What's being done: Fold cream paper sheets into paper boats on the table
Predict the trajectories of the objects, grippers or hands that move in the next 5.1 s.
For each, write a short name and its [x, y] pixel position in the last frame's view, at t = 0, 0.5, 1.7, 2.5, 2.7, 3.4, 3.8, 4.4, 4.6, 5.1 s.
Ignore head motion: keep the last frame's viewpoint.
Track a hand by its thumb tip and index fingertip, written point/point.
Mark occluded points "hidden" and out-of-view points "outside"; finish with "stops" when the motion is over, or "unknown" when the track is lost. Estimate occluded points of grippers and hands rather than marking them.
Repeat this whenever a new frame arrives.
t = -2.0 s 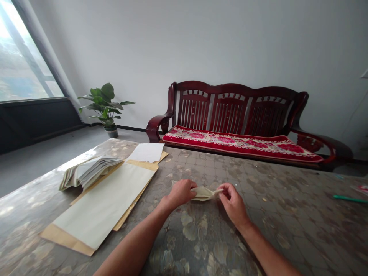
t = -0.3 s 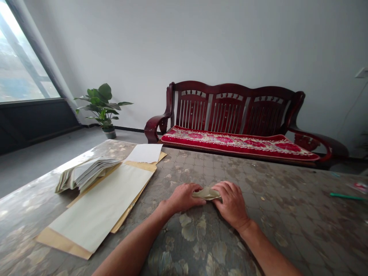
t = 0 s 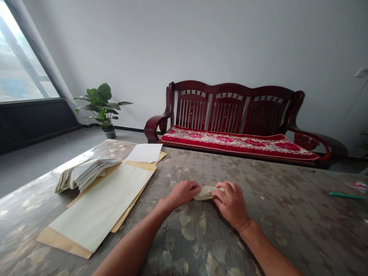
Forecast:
cream paper boat: [205, 193] [207, 194] [206, 197] [206, 193] [206, 192] [207, 189] [207, 189] [248, 173] stops
left hand: [199, 188]/[199, 194] [200, 193]/[203, 192] [207, 184]/[204, 189] [196, 190]/[197, 189] [194, 189]/[196, 190] [192, 186]/[194, 188] [190, 185]/[198, 181] [188, 182]/[195, 181] [188, 182]/[195, 182] [188, 183]/[195, 184]
right hand: [213, 195]/[214, 196] [208, 201]/[210, 201] [225, 202]/[220, 200] [218, 199]/[216, 199] [218, 199]/[216, 201] [223, 199]/[220, 197] [223, 195]/[219, 195] [256, 183]/[254, 183] [256, 184]/[255, 185] [257, 184]/[257, 182]

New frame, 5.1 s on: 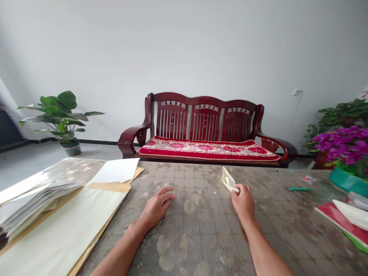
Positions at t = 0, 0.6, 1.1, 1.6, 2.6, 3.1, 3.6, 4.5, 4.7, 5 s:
thin pad of cream paper: [60, 235] [60, 235] [60, 235] [35, 251] [139, 224] [147, 220] [145, 221] [163, 218] [173, 215] [178, 214]
left hand: [168, 199]/[175, 200] [169, 201]/[176, 200] [149, 195]/[154, 188] [99, 230]/[106, 212] [171, 204]/[170, 195] [125, 203]/[130, 202] unknown
right hand: [235, 190]/[235, 188] [230, 195]/[228, 188] [207, 205]/[202, 204] [205, 205]/[202, 207] [203, 201]/[198, 200] [142, 260]/[146, 245] [154, 238]/[150, 238] [156, 223]/[165, 196] [157, 228]/[161, 207] [168, 216]/[168, 224]

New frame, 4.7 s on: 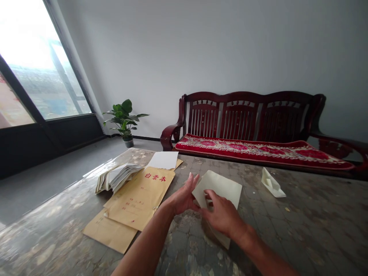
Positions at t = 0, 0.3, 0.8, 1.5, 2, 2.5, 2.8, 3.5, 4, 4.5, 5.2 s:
thin pad of cream paper: [217, 199] [222, 200] [187, 196] [161, 203] [162, 203] [169, 212] [169, 215] [153, 199] stops
cream paper sheet: hidden hidden [228, 196] [227, 205] [233, 212] [252, 192] [229, 198] [224, 193] [225, 192] [230, 195] [229, 196]
left hand: [191, 173]/[201, 176] [197, 175]/[208, 181] [172, 181]/[176, 181] [192, 187]/[193, 180] [193, 189]/[194, 180] [191, 187]/[187, 182] [185, 182]/[185, 183] [180, 180]/[181, 181] [204, 198]/[205, 196] [213, 201]/[213, 194] [213, 198]/[212, 194]
right hand: [201, 208]/[202, 193] [209, 202]/[209, 208] [246, 187]/[245, 190] [244, 191]/[244, 192] [255, 199]/[256, 198] [285, 199]/[283, 196] [228, 222]/[219, 220] [220, 209]/[218, 215] [220, 207]/[218, 212] [218, 203]/[215, 206] [218, 203]/[217, 207]

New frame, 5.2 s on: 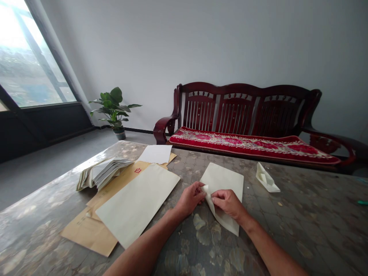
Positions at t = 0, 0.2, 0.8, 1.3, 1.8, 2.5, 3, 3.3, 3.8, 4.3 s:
cream paper sheet: [223, 192] [224, 192] [224, 192] [212, 184] [208, 186] [212, 187] [213, 183] [211, 185] [225, 194] [219, 203]
cream paper sheet: hidden hidden hidden hidden hidden hidden hidden hidden [181, 182] [160, 194]
left hand: [207, 194]/[206, 190] [206, 195]/[206, 190] [209, 204]/[208, 187] [201, 195]/[200, 195] [192, 193]/[195, 191] [204, 203]/[205, 197] [198, 196]/[202, 185] [200, 195]/[203, 193] [169, 171]/[165, 174] [136, 160]/[141, 162]
right hand: [212, 199]/[210, 203] [212, 200]/[209, 203] [212, 204]/[210, 207] [218, 204]/[216, 206] [225, 194]/[224, 197] [226, 196]/[226, 190] [219, 195]/[224, 196] [217, 194]/[218, 194] [242, 176]/[240, 179] [235, 182]/[234, 185]

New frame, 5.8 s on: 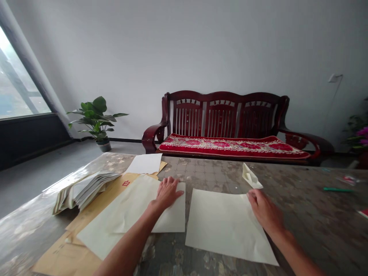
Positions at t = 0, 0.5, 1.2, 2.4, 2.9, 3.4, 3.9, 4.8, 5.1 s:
cream paper boat: [251, 178] [252, 177] [265, 176] stops
cream paper sheet: [227, 223] [224, 222] [224, 222] [224, 220] [226, 215] [226, 215] [222, 212] [223, 209] [223, 206]
cream paper sheet: [148, 207] [131, 207] [123, 211] hidden [110, 219] stops
left hand: [181, 191]/[180, 182] [162, 180]/[162, 180] [175, 191]/[176, 184] unknown
right hand: [251, 194]/[252, 194] [258, 186]/[257, 185] [275, 185]/[272, 181] [243, 200]/[244, 199] [241, 193]/[239, 185] [242, 189]/[240, 181] [227, 206]/[221, 191] [261, 230]/[243, 226] [256, 219]/[250, 222]

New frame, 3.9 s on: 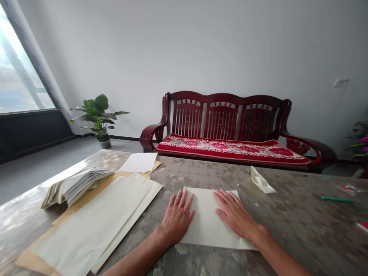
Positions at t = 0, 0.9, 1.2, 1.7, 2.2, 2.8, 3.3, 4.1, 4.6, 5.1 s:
cream paper sheet: [212, 216] [212, 213] [212, 210] [212, 205] [209, 205] stops
left hand: [190, 210]/[193, 195] [190, 212]/[192, 201] [186, 242]/[193, 210] [187, 213]/[192, 215] [181, 203]/[176, 213] [181, 202]/[177, 207] [182, 201]/[179, 204] [180, 200]/[178, 204] [178, 202]/[184, 194] [186, 205]/[187, 204]
right hand: [217, 210]/[213, 194] [250, 238]/[232, 232] [246, 225]/[239, 229] [249, 226]/[237, 219] [234, 203]/[235, 210] [231, 201]/[235, 207] [234, 200]/[236, 205] stops

